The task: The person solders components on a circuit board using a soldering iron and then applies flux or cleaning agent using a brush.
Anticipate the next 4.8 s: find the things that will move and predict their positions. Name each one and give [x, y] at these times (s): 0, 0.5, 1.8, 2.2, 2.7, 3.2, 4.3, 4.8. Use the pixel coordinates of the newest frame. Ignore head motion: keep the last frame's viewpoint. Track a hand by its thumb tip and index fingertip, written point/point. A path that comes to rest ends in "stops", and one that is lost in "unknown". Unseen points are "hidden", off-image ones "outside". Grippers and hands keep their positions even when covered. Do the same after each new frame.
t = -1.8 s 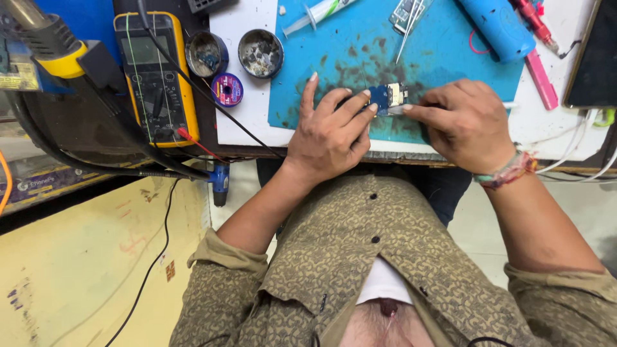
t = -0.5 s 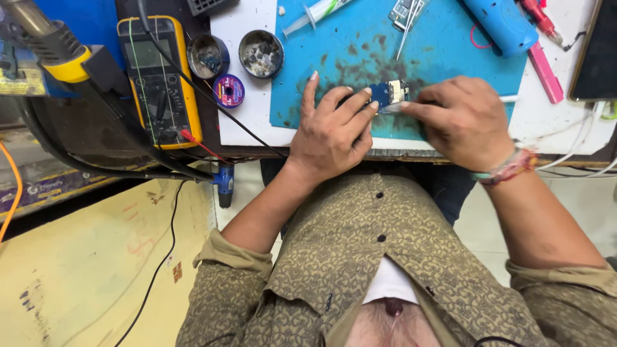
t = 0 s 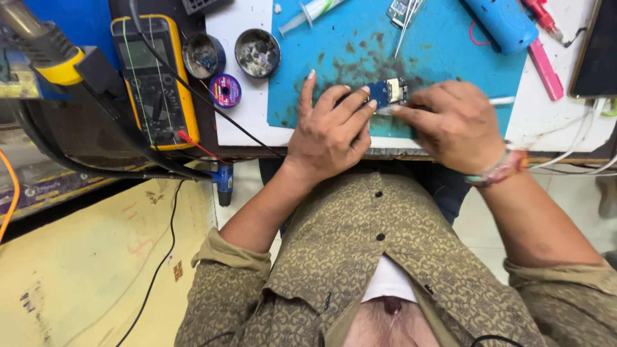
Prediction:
white toothbrush: [388, 111] [413, 117] [393, 107] [400, 110] [396, 108] [404, 110] [393, 109] [397, 110]
right hand: [420, 119]/[400, 109] [431, 126]/[427, 113] [425, 112]/[411, 105] [434, 113]/[417, 107] [433, 112]/[416, 105] [436, 115]/[421, 108] [432, 116]/[412, 107] [427, 116]/[407, 108]

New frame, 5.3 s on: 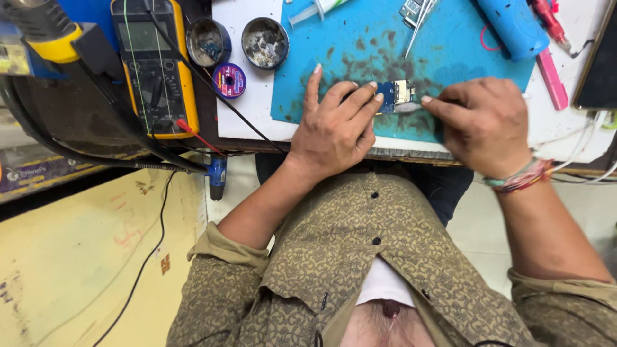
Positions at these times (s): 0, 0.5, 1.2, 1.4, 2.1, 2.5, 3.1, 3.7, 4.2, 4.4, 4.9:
white toothbrush: [413, 107] [430, 116] [416, 108] [410, 106] [399, 109] [401, 108] [407, 107] [405, 118] [417, 91] [418, 98] [420, 65]
right hand: [435, 113]/[416, 101] [458, 124]/[444, 115] [443, 116]/[431, 108] [438, 113]/[420, 104] [433, 116]/[412, 105] [437, 115]/[418, 107] [435, 115]/[417, 106] [435, 121]/[423, 113] [437, 111]/[429, 105] [437, 113]/[429, 104] [440, 88]/[434, 82]

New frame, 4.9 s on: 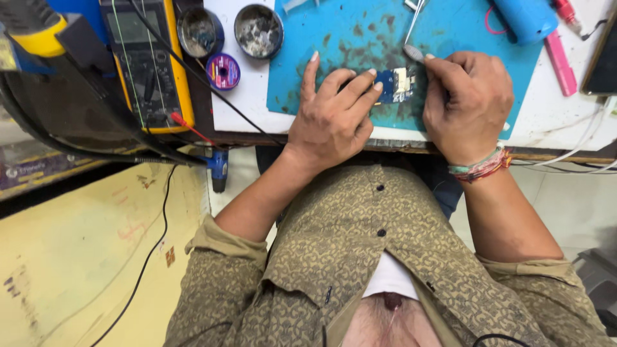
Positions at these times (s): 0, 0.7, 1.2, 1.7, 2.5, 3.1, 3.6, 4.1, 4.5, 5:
blue circuit board: [389, 86] [386, 88] [388, 83] [388, 82] [384, 86] [378, 106] [385, 103] [378, 105] stops
white toothbrush: [418, 56] [422, 101] [394, 99] [389, 102] [434, 98] [462, 97] [405, 91] [385, 96] stops
left hand: [365, 116]/[376, 87] [365, 116]/[375, 86] [365, 116]/[375, 86] [365, 116]/[374, 86] [366, 116]/[370, 84] [371, 104]/[376, 66] [367, 104]/[367, 81] stops
right hand: [439, 80]/[433, 73] [442, 111]/[433, 105] [434, 106]/[415, 100] [432, 109]/[410, 100] [453, 111]/[444, 104] [475, 108]/[479, 102] [410, 112]/[415, 97] [394, 131]/[394, 108] stops

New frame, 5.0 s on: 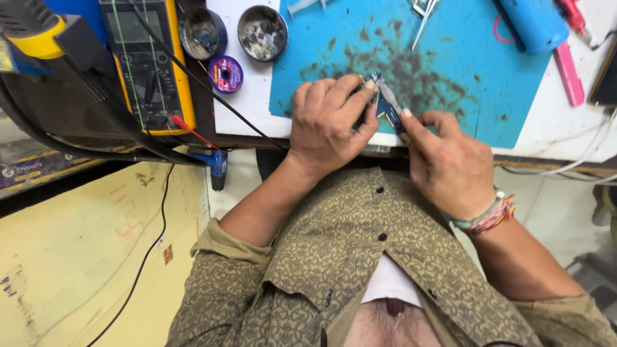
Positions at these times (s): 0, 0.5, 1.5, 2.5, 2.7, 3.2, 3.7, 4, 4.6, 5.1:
white toothbrush: [394, 102] [394, 102] [388, 94] [395, 101] [393, 98] [394, 103] [391, 96] [389, 92] [460, 94] [440, 69]
right hand: [406, 136]/[399, 110] [409, 141]/[397, 109] [408, 139]/[398, 108] [406, 139]/[399, 114] [407, 138]/[399, 111] [407, 137]/[398, 111] [403, 130]/[394, 104] [405, 132]/[397, 106] [461, 115]/[467, 97] [446, 96]/[448, 79]

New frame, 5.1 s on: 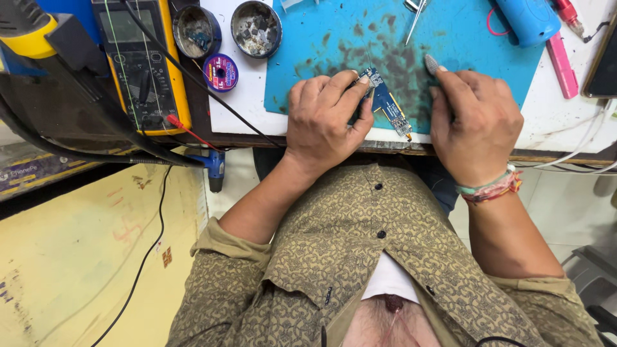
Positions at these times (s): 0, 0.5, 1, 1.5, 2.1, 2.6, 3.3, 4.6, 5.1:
white toothbrush: [434, 66] [376, 78] [377, 80] [379, 80] [373, 78] [411, 94] [508, 69] stops
pink utility knife: [563, 66] [563, 66] [563, 66] [563, 66] [563, 66] [563, 66] [551, 45] [549, 82] [505, 101]
right hand: [440, 93]/[442, 76] [392, 103]/[383, 91] [396, 111]/[379, 90] [395, 110]/[378, 88] [395, 108]/[377, 86] [438, 113]/[416, 87] [565, 68]/[571, 58] [556, 92]/[557, 87] [499, 97]/[503, 96]

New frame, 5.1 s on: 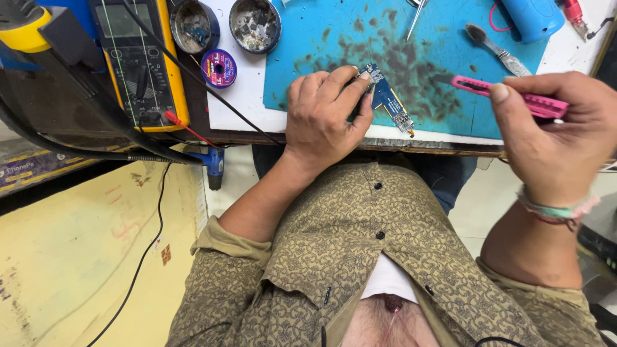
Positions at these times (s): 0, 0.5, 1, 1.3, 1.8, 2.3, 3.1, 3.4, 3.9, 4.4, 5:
pink utility knife: [509, 96] [450, 118] [436, 113] [434, 112] [437, 113] [438, 112] [436, 112] [438, 116] stops
right hand: [503, 92]/[507, 91] [407, 94]/[410, 80] [391, 88]/[397, 83] [391, 89]/[395, 84] [393, 88]/[396, 86] [393, 87]/[398, 85] [394, 87]/[398, 85] [393, 88]/[396, 85] [391, 92]/[394, 88] stops

